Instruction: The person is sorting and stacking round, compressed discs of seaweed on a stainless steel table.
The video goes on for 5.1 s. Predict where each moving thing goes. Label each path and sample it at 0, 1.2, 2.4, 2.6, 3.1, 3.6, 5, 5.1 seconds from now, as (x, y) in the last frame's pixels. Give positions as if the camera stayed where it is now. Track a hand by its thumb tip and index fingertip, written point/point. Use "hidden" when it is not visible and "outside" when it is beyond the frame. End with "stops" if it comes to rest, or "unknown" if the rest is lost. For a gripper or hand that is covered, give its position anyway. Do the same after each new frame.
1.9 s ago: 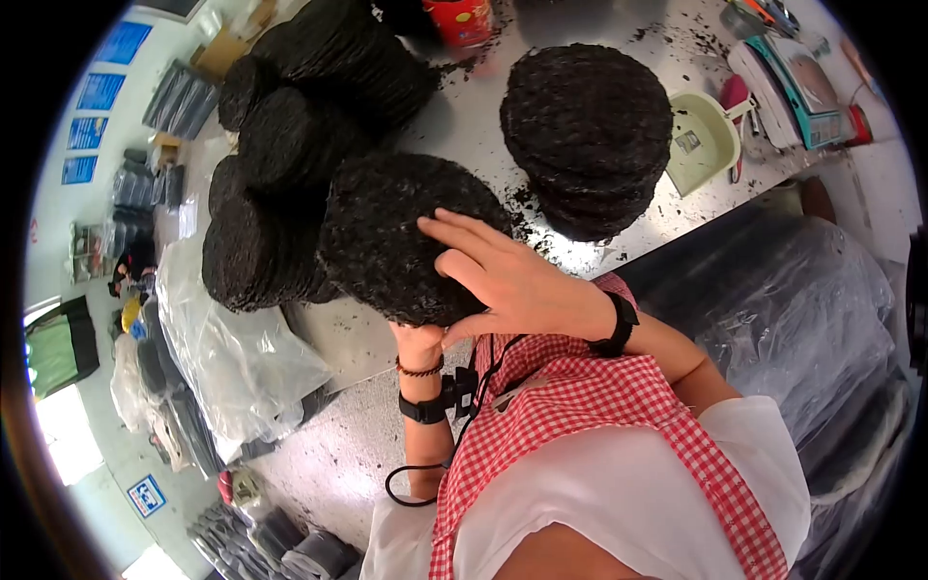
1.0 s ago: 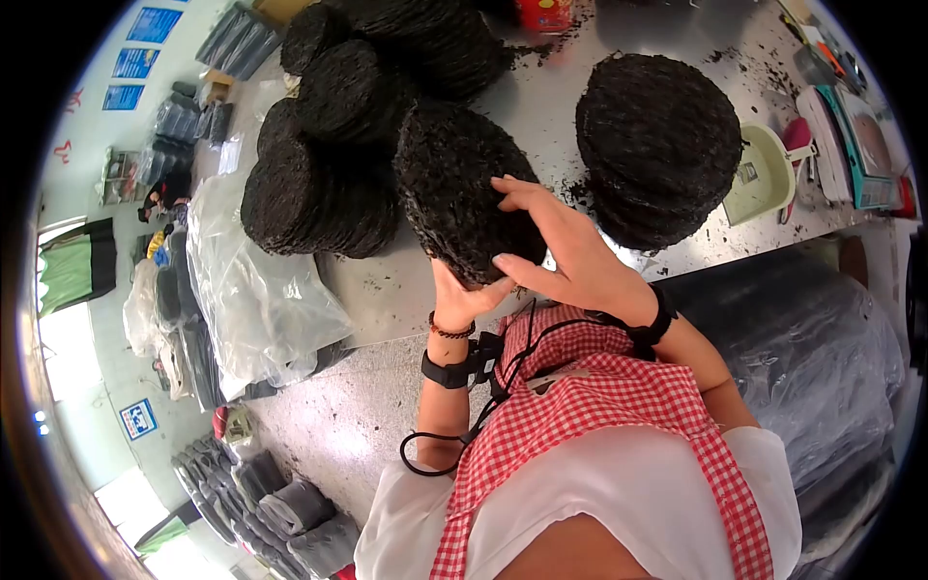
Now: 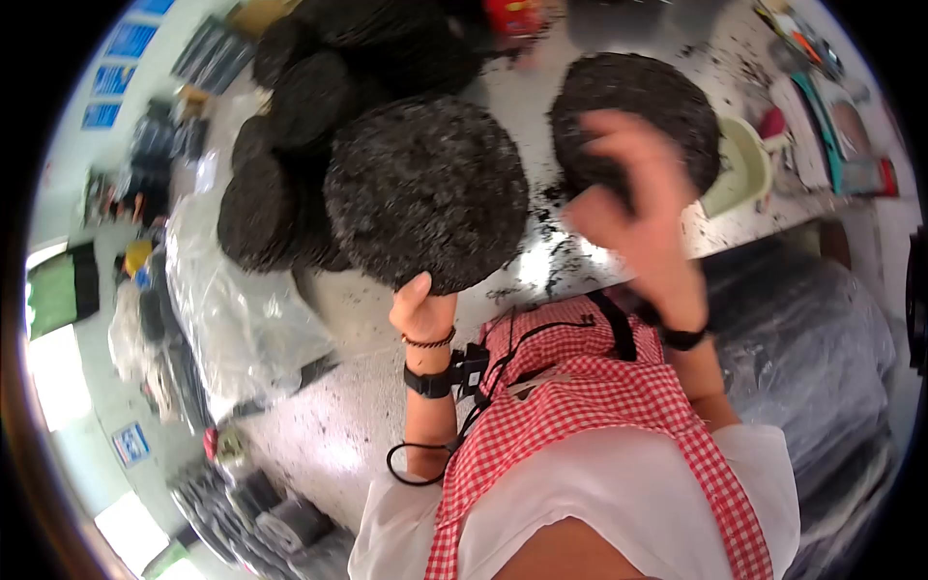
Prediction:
tall stack of seaweed discs: (638, 123) (638, 123) (620, 155) (621, 158) (666, 129) (631, 94) (606, 56) (604, 78)
small bunch of seaweed discs: (426, 194) (456, 137) hidden hidden hidden hidden hidden hidden
left hand: (420, 280)/(410, 218) (435, 254)/(449, 167) (641, 163)/(631, 111) (620, 131)/(597, 99) (522, 174)/(535, 167) (519, 135)/(538, 138) (515, 103)/(503, 112) (549, 128)/(507, 131)
right hand: (572, 204)/(596, 145) (490, 256)/(496, 183) (699, 197)/(696, 209) (678, 185)/(658, 191) (751, 115)/(729, 114) (690, 59)/(672, 69) (687, 57)/(675, 59) (669, 83)/(673, 74)

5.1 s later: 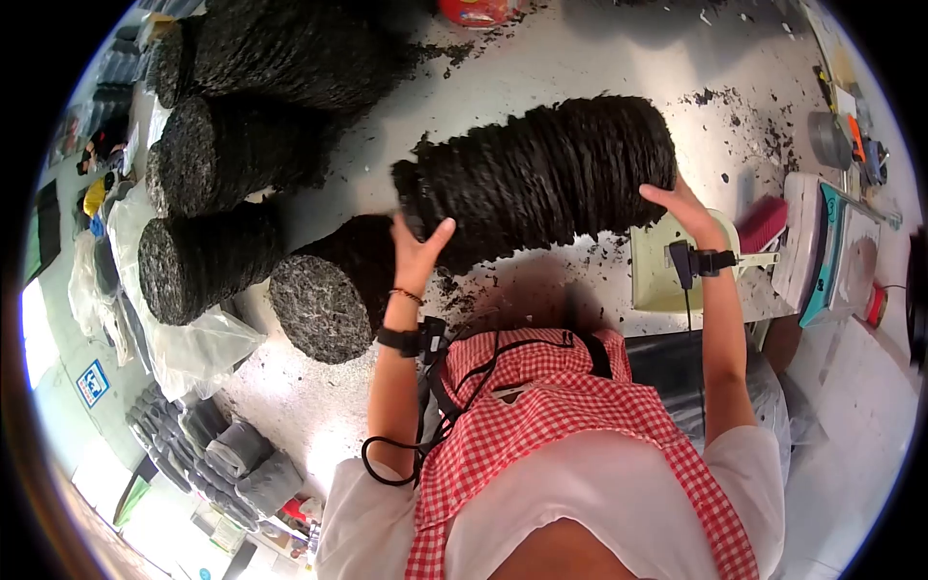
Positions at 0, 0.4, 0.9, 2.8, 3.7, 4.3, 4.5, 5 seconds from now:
tall stack of seaweed discs: (534, 180) (533, 190) (169, 453) (236, 356) stops
short stack of seaweed discs: (331, 294) (331, 294) (331, 294) (343, 293) (451, 283) (504, 310) (487, 313) (471, 333)
pink hand brush: (758, 232) (758, 232) (758, 232) (758, 232) (746, 362) (682, 482) stops
pale green dustpan: (667, 264) (667, 264) (667, 264) (667, 264) (667, 264) (685, 260) (687, 237) (684, 270)
left hand: (448, 219)/(406, 197) (427, 306)/(365, 248) (232, 448)/(218, 419) (279, 315)/(267, 287) (387, 282)/(357, 251) (453, 337)/(419, 296) (433, 343)/(403, 311) (429, 326)/(408, 303)
right hand: (642, 182)/(663, 148) (730, 207)/(738, 170) (188, 516)/(135, 522) (524, 532)/(519, 540) (710, 408)/(712, 412) (669, 329)/(685, 320) (672, 273)/(682, 274) (531, 348)/(566, 301)

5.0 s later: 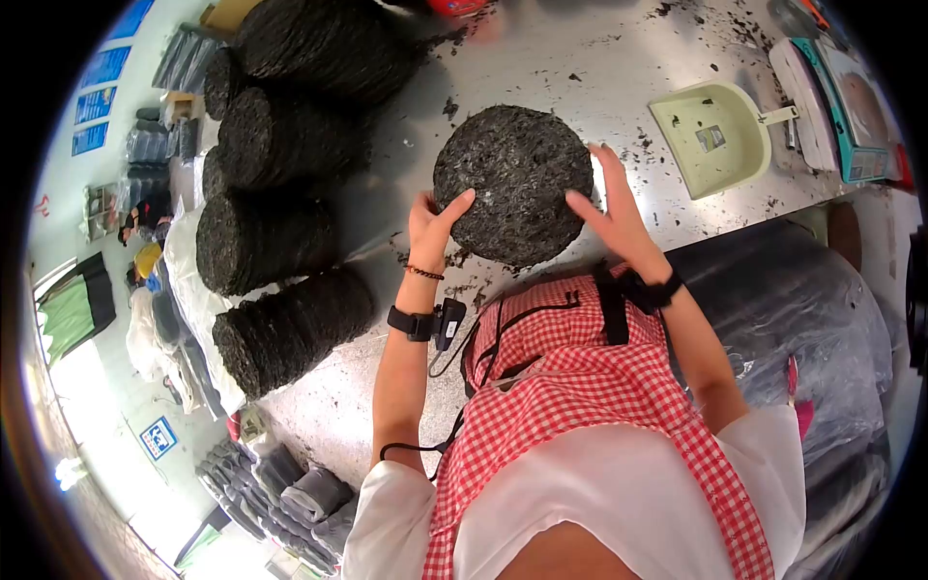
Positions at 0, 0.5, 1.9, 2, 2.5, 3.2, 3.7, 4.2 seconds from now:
short stack of seaweed discs: (512, 184) (436, 215) stops
small bunch of seaweed discs: hidden (407, 222) (431, 241) (436, 239) (430, 241) stops
left hand: (471, 188)/(451, 191) (407, 257)/(383, 228) (413, 293)/(404, 248) (415, 299)/(408, 246) (395, 295)/(396, 253) (410, 285)/(403, 247) (402, 295)/(399, 253) (420, 303)/(414, 243)
right hand: (575, 187)/(593, 141) (460, 270)/(468, 202) (454, 323)/(455, 265) (455, 309)/(459, 258) (633, 169)/(642, 161) (524, 223)/(532, 201) (493, 261)/(501, 209) (457, 302)/(453, 251)

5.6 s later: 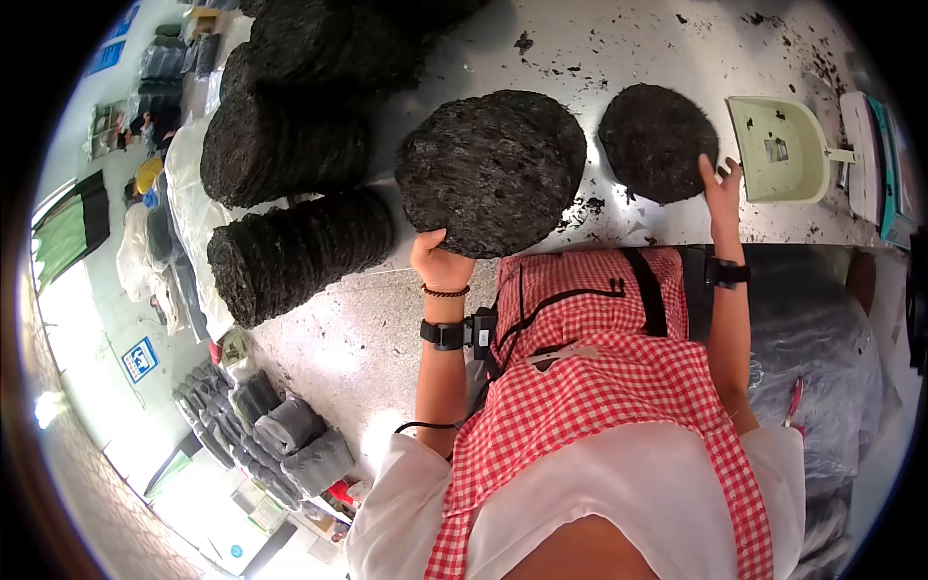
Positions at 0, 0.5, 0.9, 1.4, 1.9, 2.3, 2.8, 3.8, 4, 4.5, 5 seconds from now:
small bunch of seaweed discs: (481, 178) (507, 165) (493, 163) (652, 130) (662, 141) stops
small bunch of seaweed discs: hidden hidden hidden hidden (517, 152) (484, 156) (481, 183) (532, 150) (553, 136) (573, 135) (600, 143)
small pale scrap of debris: hidden hidden hidden hidden hidden hidden hidden (567, 196) (598, 178) (787, 150) hidden
left hand: (437, 231)/(438, 187) (501, 224)/(496, 171) (436, 201)/(450, 178) (471, 164)/(448, 160) (484, 155)/(464, 153) (473, 198)/(454, 166) (481, 231)/(459, 181) (490, 215)/(493, 156) (502, 194)/(513, 142) (511, 187)/(528, 137) (526, 208)/(536, 150)
right hand: (703, 154)/(726, 147) (566, 217)/(574, 169) (703, 157)/(725, 143) (696, 149)/(710, 146) (695, 164)/(716, 150) (523, 227)/(530, 170) (516, 245)/(525, 197) (577, 189)/(579, 180) (613, 172)/(619, 166) (793, 154)/(794, 146) (667, 127)/(669, 115)

